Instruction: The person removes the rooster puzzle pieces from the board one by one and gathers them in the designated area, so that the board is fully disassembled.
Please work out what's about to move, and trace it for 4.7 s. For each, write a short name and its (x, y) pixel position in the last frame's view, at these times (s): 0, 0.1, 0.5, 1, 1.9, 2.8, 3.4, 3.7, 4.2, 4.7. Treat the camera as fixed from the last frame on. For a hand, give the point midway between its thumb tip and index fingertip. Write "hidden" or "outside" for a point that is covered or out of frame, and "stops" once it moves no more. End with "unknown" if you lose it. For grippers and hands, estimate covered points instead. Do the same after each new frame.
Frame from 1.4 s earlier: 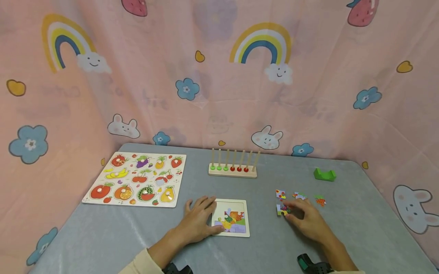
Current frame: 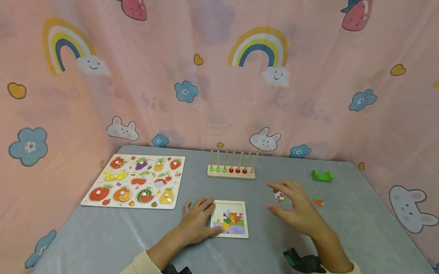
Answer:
green, orange and lilac rooster body puzzle piece: (227, 218) (227, 218) (227, 218) (227, 218) (227, 218) (228, 216) (229, 214) (234, 212) (253, 208) (270, 207)
right hand: (273, 194) (269, 195) (253, 196) (238, 200) (233, 213) (234, 214) (235, 211) (240, 208) (258, 205) (274, 203)

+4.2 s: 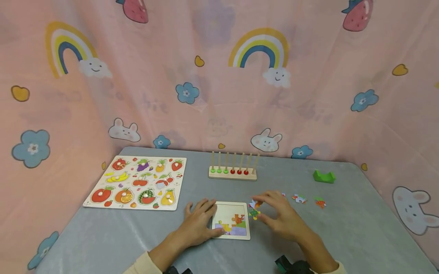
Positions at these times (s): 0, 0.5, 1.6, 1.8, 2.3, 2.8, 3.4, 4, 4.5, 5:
green, orange and lilac rooster body puzzle piece: (254, 209) (271, 208) (300, 211) (301, 212) (304, 215) stops
right hand: (259, 207) (276, 205) (304, 207) (306, 209) (308, 211) (303, 204) (278, 201) (254, 204) (246, 208) (242, 215)

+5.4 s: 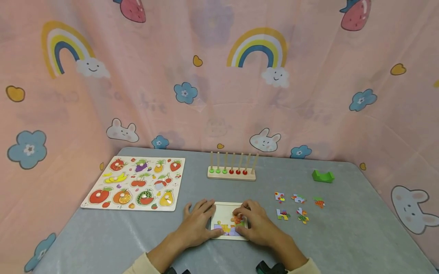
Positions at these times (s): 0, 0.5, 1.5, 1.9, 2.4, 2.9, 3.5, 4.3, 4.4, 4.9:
orange rooster breast puzzle piece: (237, 219) (237, 218) (245, 212) (255, 209) (273, 208) (294, 208) (314, 211) (324, 217) stops
right hand: (240, 221) (243, 219) (251, 211) (260, 208) (278, 208) (299, 208) (319, 211) (329, 213) (329, 214) (327, 209)

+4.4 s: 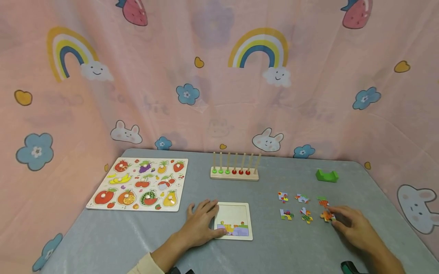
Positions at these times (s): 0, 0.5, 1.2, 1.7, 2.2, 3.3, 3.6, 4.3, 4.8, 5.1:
right hand: (333, 214) (331, 209) (307, 200) (278, 202) (251, 205) (230, 221) (229, 224) (230, 225) (229, 225) (232, 219)

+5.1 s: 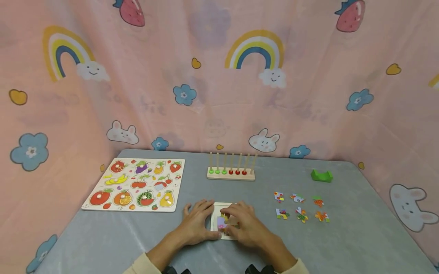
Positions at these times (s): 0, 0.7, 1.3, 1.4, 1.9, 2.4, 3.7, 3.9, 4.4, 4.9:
lilac corner puzzle piece with yellow-green tab: (222, 221) (234, 217) (255, 218) (261, 219) (277, 225) (286, 227) (286, 234) stops
right hand: (229, 219) (240, 213) (260, 215) (266, 216) (282, 221) (290, 223) (292, 228) (291, 222) (273, 212) (247, 212)

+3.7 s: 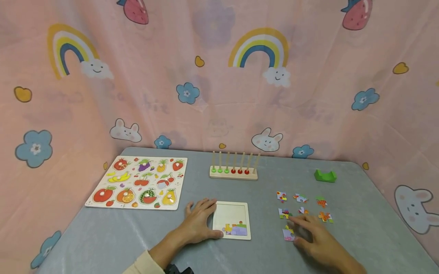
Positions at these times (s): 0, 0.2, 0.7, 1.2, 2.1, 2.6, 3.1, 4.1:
right hand: (295, 228) (294, 222) (276, 212) (250, 211) (238, 221) (242, 228) (239, 230) (237, 230)

